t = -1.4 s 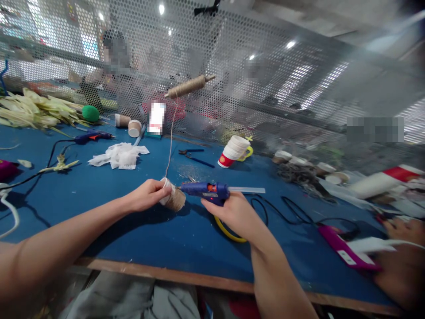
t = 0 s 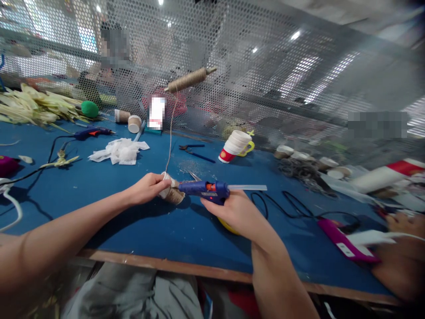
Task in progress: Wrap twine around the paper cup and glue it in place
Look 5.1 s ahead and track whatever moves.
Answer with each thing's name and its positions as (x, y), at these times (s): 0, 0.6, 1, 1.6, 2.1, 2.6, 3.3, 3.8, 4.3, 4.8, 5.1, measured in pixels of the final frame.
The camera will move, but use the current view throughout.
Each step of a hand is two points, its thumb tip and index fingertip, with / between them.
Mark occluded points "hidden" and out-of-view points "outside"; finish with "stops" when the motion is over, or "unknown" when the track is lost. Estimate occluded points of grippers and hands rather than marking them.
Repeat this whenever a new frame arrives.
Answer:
twine-wrapped paper cup: (172, 191) (171, 190) (173, 191) (173, 191) (175, 192) (177, 197) (179, 200) (175, 199) (180, 202) stops
blue hot glue gun: (207, 190) (203, 195) (208, 185) (206, 181) (217, 162) (203, 165) stops
strand of jute twine: (171, 136) (171, 136) (171, 136) (171, 136) (171, 136) (171, 136) (183, 151) (186, 147) (183, 149) (181, 150) (178, 152)
left hand: (172, 181)/(172, 191) (172, 179)/(171, 191) (173, 181)/(172, 192) (172, 182)/(171, 195) (174, 186)/(170, 198) (177, 194)/(171, 203) (178, 186)/(179, 198) (177, 183)/(177, 194) (181, 191)/(182, 202) (179, 193)/(181, 204) (178, 195)/(179, 206)
right hand: (204, 200)/(203, 203) (203, 204)/(199, 206) (204, 195)/(207, 200) (201, 191)/(205, 194) (213, 164)/(216, 173) (200, 161)/(204, 168) (193, 166)/(192, 168) (201, 165)/(201, 166) (197, 166)/(197, 168) (192, 168)/(193, 171) (190, 171)/(191, 173)

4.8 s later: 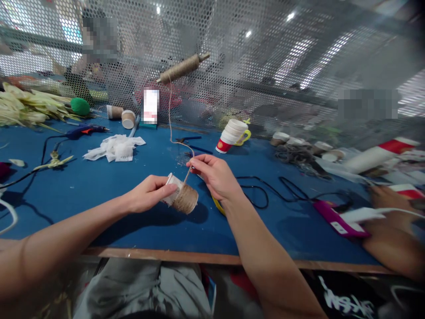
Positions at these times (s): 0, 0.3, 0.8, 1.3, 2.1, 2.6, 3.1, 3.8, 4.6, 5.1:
twine-wrapped paper cup: (181, 195) (182, 195) (183, 194) (183, 193) (170, 177) (171, 174) (172, 174) (171, 176) (175, 171) (175, 172)
strand of jute twine: (177, 143) (175, 144) (171, 144) (168, 139) (164, 126) stops
left hand: (178, 186)/(181, 196) (177, 187)/(179, 198) (177, 188)/(176, 201) (175, 188)/(175, 200) (168, 163)/(176, 170) (176, 183)/(177, 172) (171, 173)/(175, 169) (172, 177)/(175, 171) (156, 157)/(157, 159) (160, 159)/(157, 164)
right hand: (190, 160)/(191, 163) (188, 163)/(189, 165) (183, 167)/(185, 170) (177, 173)/(179, 175) (180, 172)/(177, 174) (180, 170)/(179, 173) (182, 185)/(179, 166) (182, 188)/(179, 171) (184, 184)/(183, 168) (184, 184)/(184, 168)

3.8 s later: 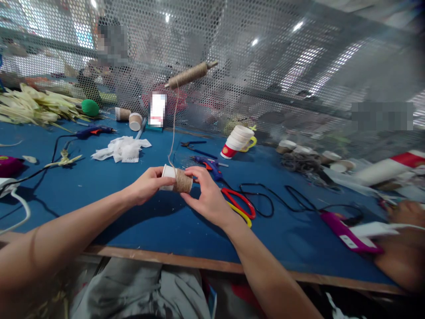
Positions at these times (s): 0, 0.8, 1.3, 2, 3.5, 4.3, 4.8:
blue hot glue gun: (210, 165) (210, 165) (210, 165) (208, 164) (210, 174) (209, 179) (208, 179)
left hand: (177, 180)/(181, 174) (162, 159)/(163, 162) (166, 162)/(163, 167) (175, 177)/(175, 183) (173, 180)/(173, 183) stops
right hand: (187, 192)/(185, 175) (189, 188)/(189, 172) (189, 188)/(190, 172) (213, 164)/(215, 165) (203, 185)/(211, 193) (202, 189)/(211, 198) (202, 189)/(204, 192)

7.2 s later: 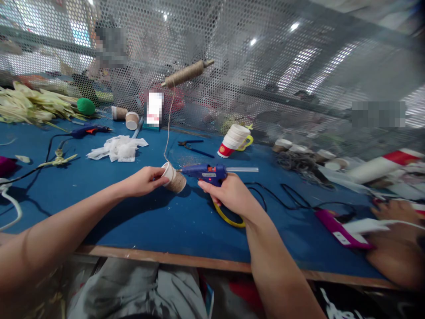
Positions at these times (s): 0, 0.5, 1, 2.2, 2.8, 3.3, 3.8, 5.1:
twine-wrapped paper cup: (174, 179) (172, 179) (173, 180) (174, 179) (174, 179) (174, 177) (178, 182) (184, 186)
blue hot glue gun: (207, 173) (204, 179) (207, 171) (207, 172) (208, 168) (215, 157) (212, 162) (212, 162)
strand of jute twine: (169, 129) (169, 129) (169, 129) (169, 129) (169, 129) (169, 129) (169, 129) (181, 135)
left hand: (169, 180)/(167, 185) (169, 177)/(170, 181) (169, 182)/(167, 186) (169, 180)/(167, 184) (169, 181)/(168, 185) (169, 179)/(164, 185) (172, 185)/(168, 190) (174, 189)/(177, 194)
right hand: (200, 183)/(211, 196) (198, 188)/(207, 197) (200, 181)/(208, 190) (200, 182)/(209, 195) (198, 178)/(204, 189) (208, 158)/(211, 165) (177, 148)/(173, 165) (188, 158)/(189, 164)

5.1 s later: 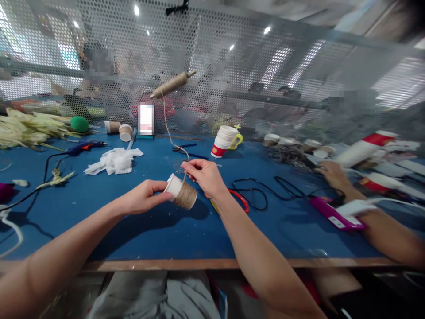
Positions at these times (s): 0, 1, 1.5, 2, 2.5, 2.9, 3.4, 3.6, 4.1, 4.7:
twine-wrapped paper cup: (181, 191) (180, 188) (171, 176) (170, 182) (176, 208) (173, 210) (175, 220) (174, 219) (176, 228) (176, 218)
spool of jute twine: (171, 85) (171, 85) (171, 85) (171, 85) (171, 85) (171, 85) (171, 85) (171, 85) (164, 75) (170, 79)
strand of jute twine: (173, 144) (168, 144) (159, 138) (159, 138) (166, 147) (160, 146) (166, 150) (163, 152) (163, 155) (177, 157)
left hand: (172, 195)/(175, 200) (171, 189)/(177, 191) (168, 180)/(174, 176) (169, 185)/(173, 181) (177, 199)/(174, 210) (176, 192)/(172, 208) (180, 201)/(176, 218) (181, 201)/(178, 218) (184, 207)/(174, 224) (181, 199)/(179, 216)
right hand: (182, 164)/(183, 169) (180, 164)/(180, 169) (179, 180)/(177, 176) (176, 192)/(176, 175) (171, 176)/(167, 179) (166, 184)/(164, 187) (164, 124)/(165, 132) (163, 130)/(159, 129) (168, 200)/(163, 204) (179, 159)/(175, 160)

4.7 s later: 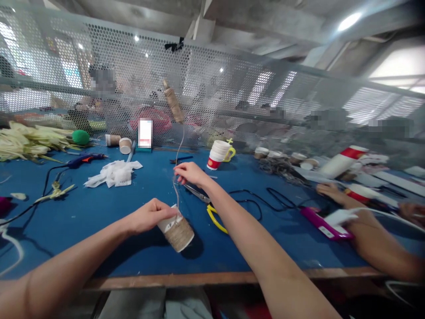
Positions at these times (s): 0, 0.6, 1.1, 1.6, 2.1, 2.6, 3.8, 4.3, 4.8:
twine-wrapped paper cup: (176, 230) (173, 215) (170, 201) stops
strand of jute twine: (175, 170) (168, 159) (171, 156) (174, 157) (178, 158) (185, 156) (192, 159) stops
left hand: (181, 211)/(179, 228) (175, 195)/(180, 211) unknown
right hand: (177, 172)/(173, 173) (185, 175)/(186, 179) (178, 144)/(179, 144) unknown

